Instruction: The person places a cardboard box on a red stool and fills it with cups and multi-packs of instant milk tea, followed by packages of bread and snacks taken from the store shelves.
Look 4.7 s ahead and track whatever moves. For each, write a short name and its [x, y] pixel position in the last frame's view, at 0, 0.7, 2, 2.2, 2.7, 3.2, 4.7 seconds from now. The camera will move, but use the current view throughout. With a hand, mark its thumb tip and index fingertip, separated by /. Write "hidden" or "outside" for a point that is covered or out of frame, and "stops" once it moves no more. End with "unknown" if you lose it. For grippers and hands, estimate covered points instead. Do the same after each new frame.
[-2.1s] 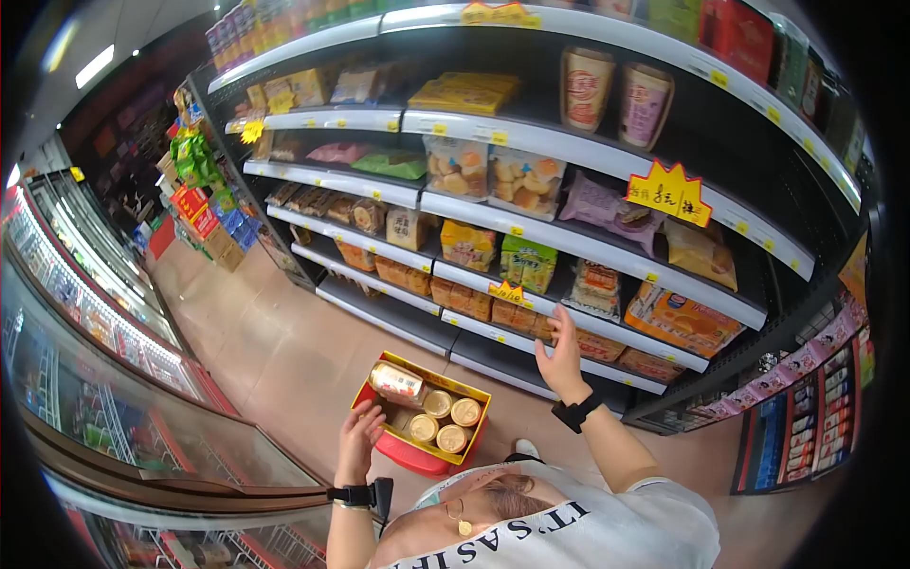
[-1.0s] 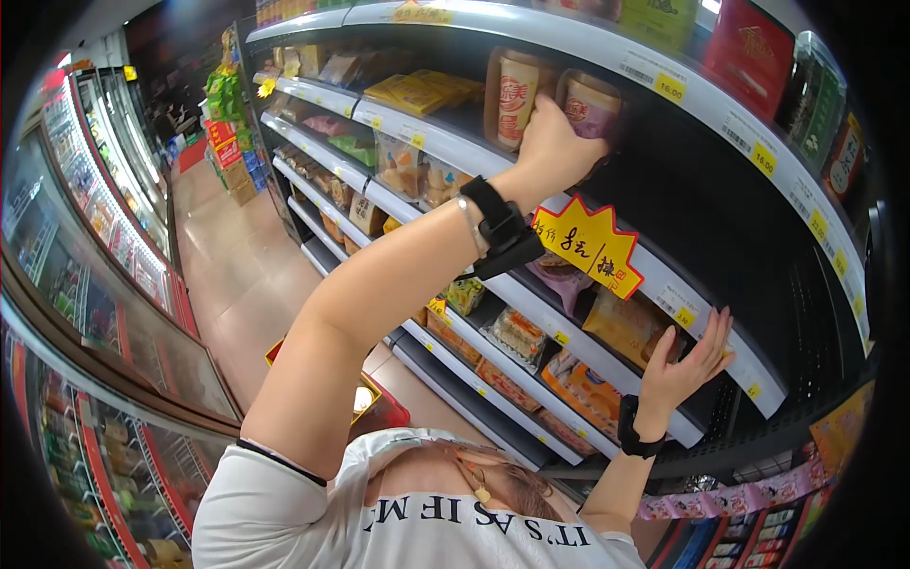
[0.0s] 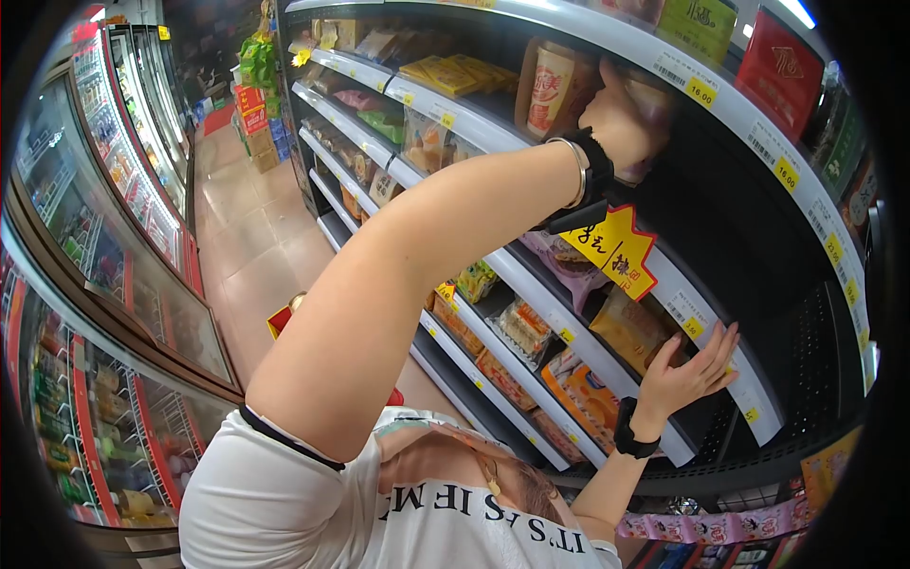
purple milk tea multi-pack: [647, 121] [677, 148] [295, 327] [266, 337] [299, 302] [281, 315] [292, 330]
left hand: [668, 135]/[594, 64] [668, 90]/[637, 97] [211, 309]/[239, 277] [194, 328]/[216, 291] [196, 347]/[206, 348] [185, 386]/[193, 386] [185, 415]/[191, 415]

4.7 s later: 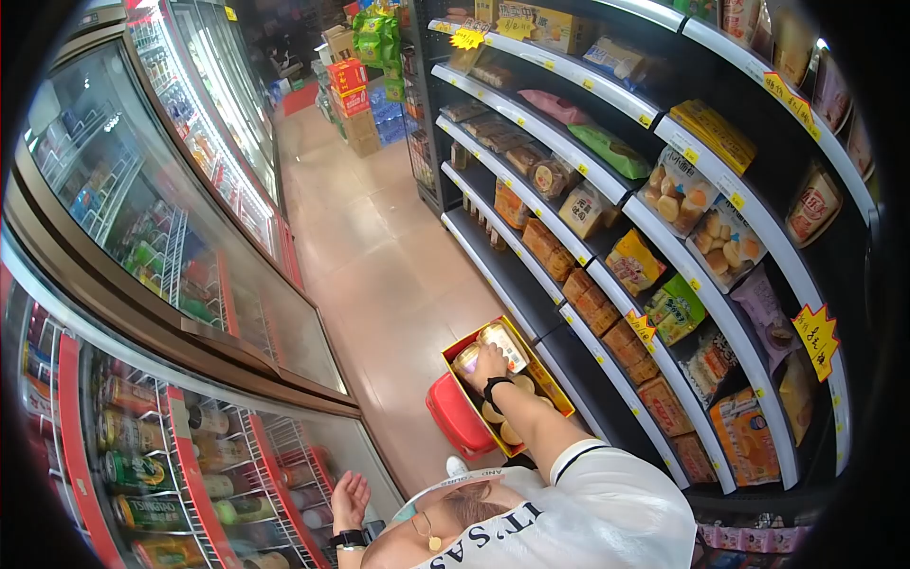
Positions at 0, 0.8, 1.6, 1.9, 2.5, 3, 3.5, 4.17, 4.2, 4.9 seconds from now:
orange milk tea multi-pack: [812, 205] [812, 205] [812, 205] [818, 202] [804, 183] [812, 202] [718, 253] [516, 418] stops
left hand: [347, 475]/[350, 471] [416, 405]/[420, 402] [824, 238]/[793, 180] [835, 237]/[805, 164] [813, 187]/[786, 161] [814, 175]/[800, 173] [665, 221]/[674, 219] [480, 446]/[464, 425] [479, 445]/[463, 425] [495, 435]/[485, 424]
right hand: [464, 372]/[485, 349] [586, 430]/[597, 412] [711, 416]/[715, 406] [716, 430]/[720, 420] [715, 426]/[719, 416] [714, 421]/[718, 411] [696, 409]/[698, 398] [581, 379]/[573, 373] [573, 380]/[565, 375] [548, 406]/[549, 399]

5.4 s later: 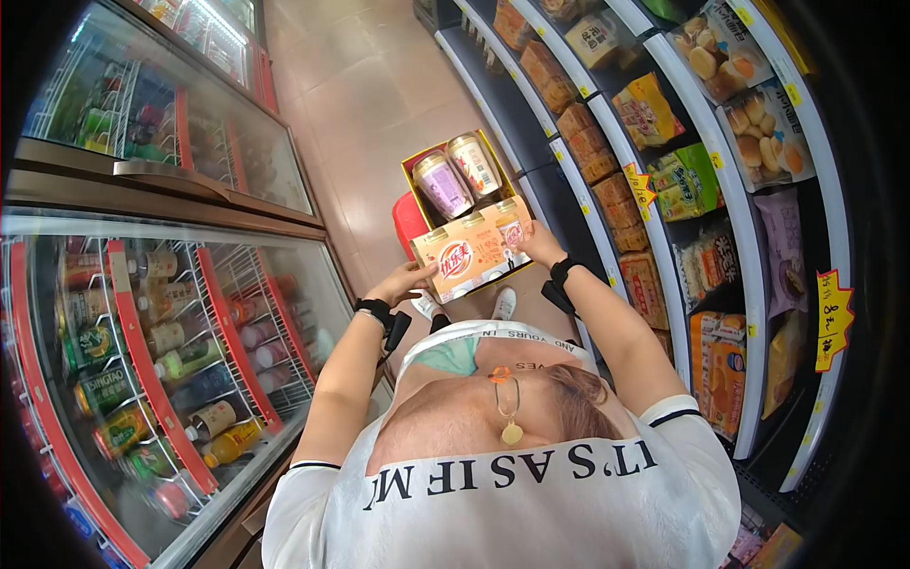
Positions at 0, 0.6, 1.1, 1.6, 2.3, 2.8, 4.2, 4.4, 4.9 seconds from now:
pink milk tea multi-pack: [473, 165] [473, 165] [473, 165] [471, 163] [470, 165] [497, 151] hidden hidden hidden
left hand: [435, 265]/[429, 266] [342, 306]/[345, 306] [350, 304]/[347, 304] [360, 333]/[358, 332] [384, 342]/[380, 341] [353, 322]/[351, 319] [795, 367]/[835, 281] unknown
right hand: [513, 247]/[522, 230] [548, 290]/[560, 275] [523, 250]/[536, 230] [480, 189]/[495, 143] [475, 180]/[489, 158] [507, 166]/[531, 147] unknown

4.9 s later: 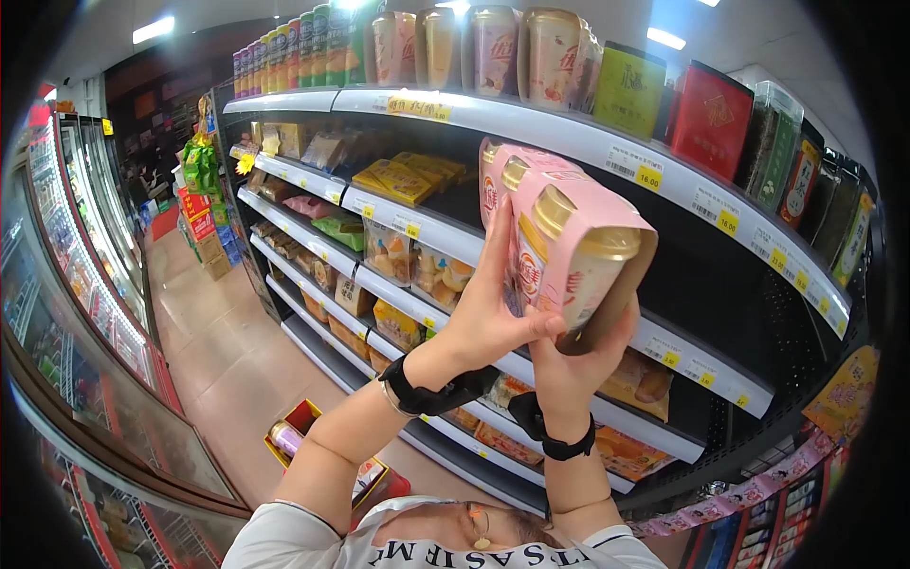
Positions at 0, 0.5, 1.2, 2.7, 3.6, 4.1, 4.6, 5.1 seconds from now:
pink milk tea multi-pack: [559, 239] [509, 212] [521, 196] stops
left hand: [564, 327]/[503, 198] [480, 209]/[489, 166] [499, 181]/[505, 161] [485, 190]/[481, 164] [303, 467]/[286, 458] [295, 437]/[283, 435] [303, 432]/[279, 434] [291, 427]/[265, 427]
right hand: [534, 314]/[624, 273] [470, 267]/[533, 213] [519, 241]/[551, 193] [512, 236]/[542, 203] [448, 440]/[443, 431] [448, 445]/[445, 435] [498, 464]/[500, 455] [509, 461]/[512, 452]

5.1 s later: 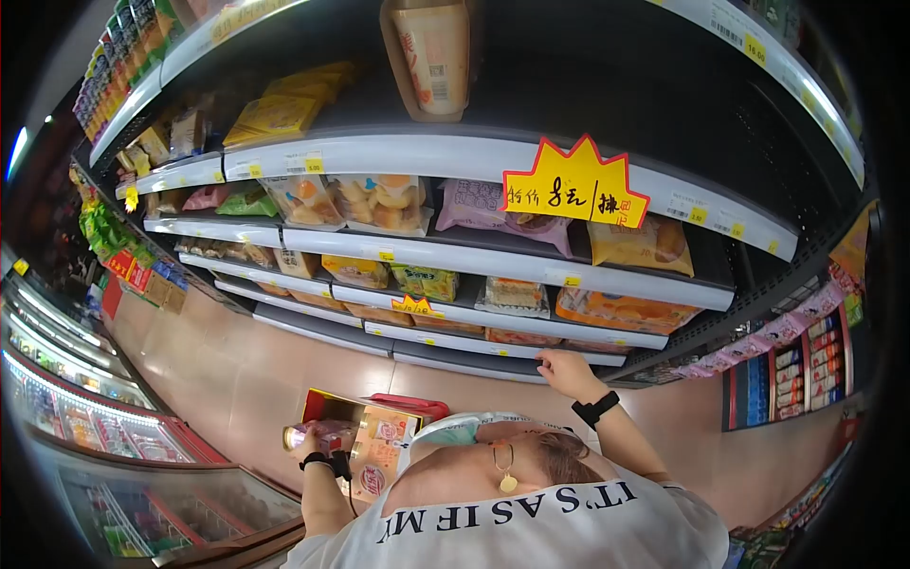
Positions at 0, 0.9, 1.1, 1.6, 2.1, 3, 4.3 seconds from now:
purple milk tea multi-pack: [318, 437] [246, 402] [301, 337] [533, 193] [623, 116] [578, 54] [533, 62]
left hand: [312, 428]/[290, 441] [268, 528]/[213, 513] [284, 500]/[213, 471] [377, 381]/[370, 274] [547, 106]/[527, 89] [601, 60]/outside [486, 132]/[469, 81]
right hand: [541, 371]/[540, 359] [577, 361]/[572, 351] [590, 369]/[586, 359] [616, 380]/[614, 370] [620, 385]/[619, 375] [704, 314]/[700, 292] [558, 61]/[558, 11]

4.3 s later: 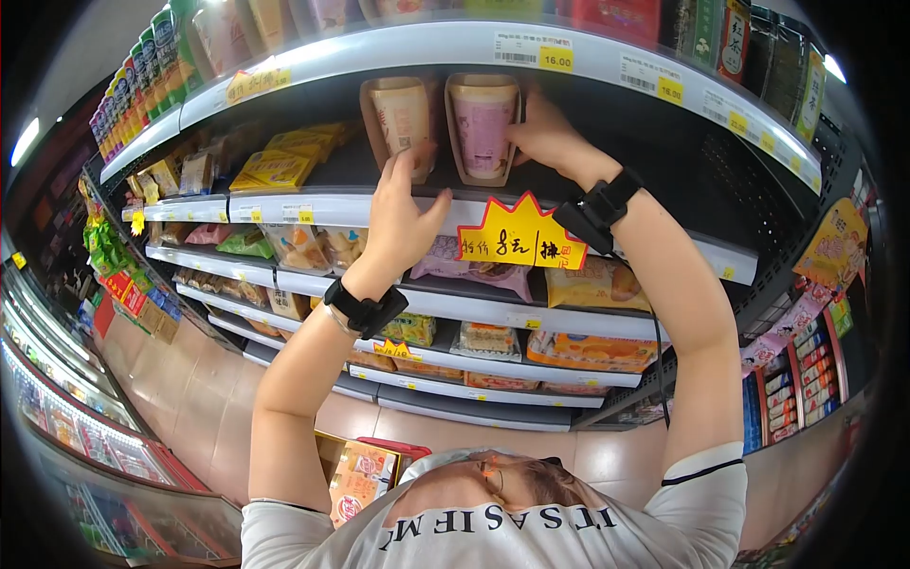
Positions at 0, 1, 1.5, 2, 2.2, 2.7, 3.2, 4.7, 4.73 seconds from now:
orange milk tea multi-pack: [361, 481] [361, 481] [361, 481] [359, 484] [360, 490] [352, 484] [454, 447] [673, 222] [676, 219]
left hand: [441, 192]/[428, 150] [283, 373]/[262, 355] [320, 504]/[312, 498] [326, 501]/[319, 496] [336, 513]/[329, 508] [319, 502]/[295, 497] [363, 501]/[335, 435] [718, 341]/[667, 268] [722, 336]/[675, 261]
right hand: [503, 127]/[506, 80] [617, 232]/[650, 169] [648, 271]/[674, 235] [658, 280]/[688, 245] [671, 300]/[702, 267] [714, 402]/[738, 377] [693, 435]/[715, 409] [635, 369]/[742, 294] [640, 365]/[746, 288]

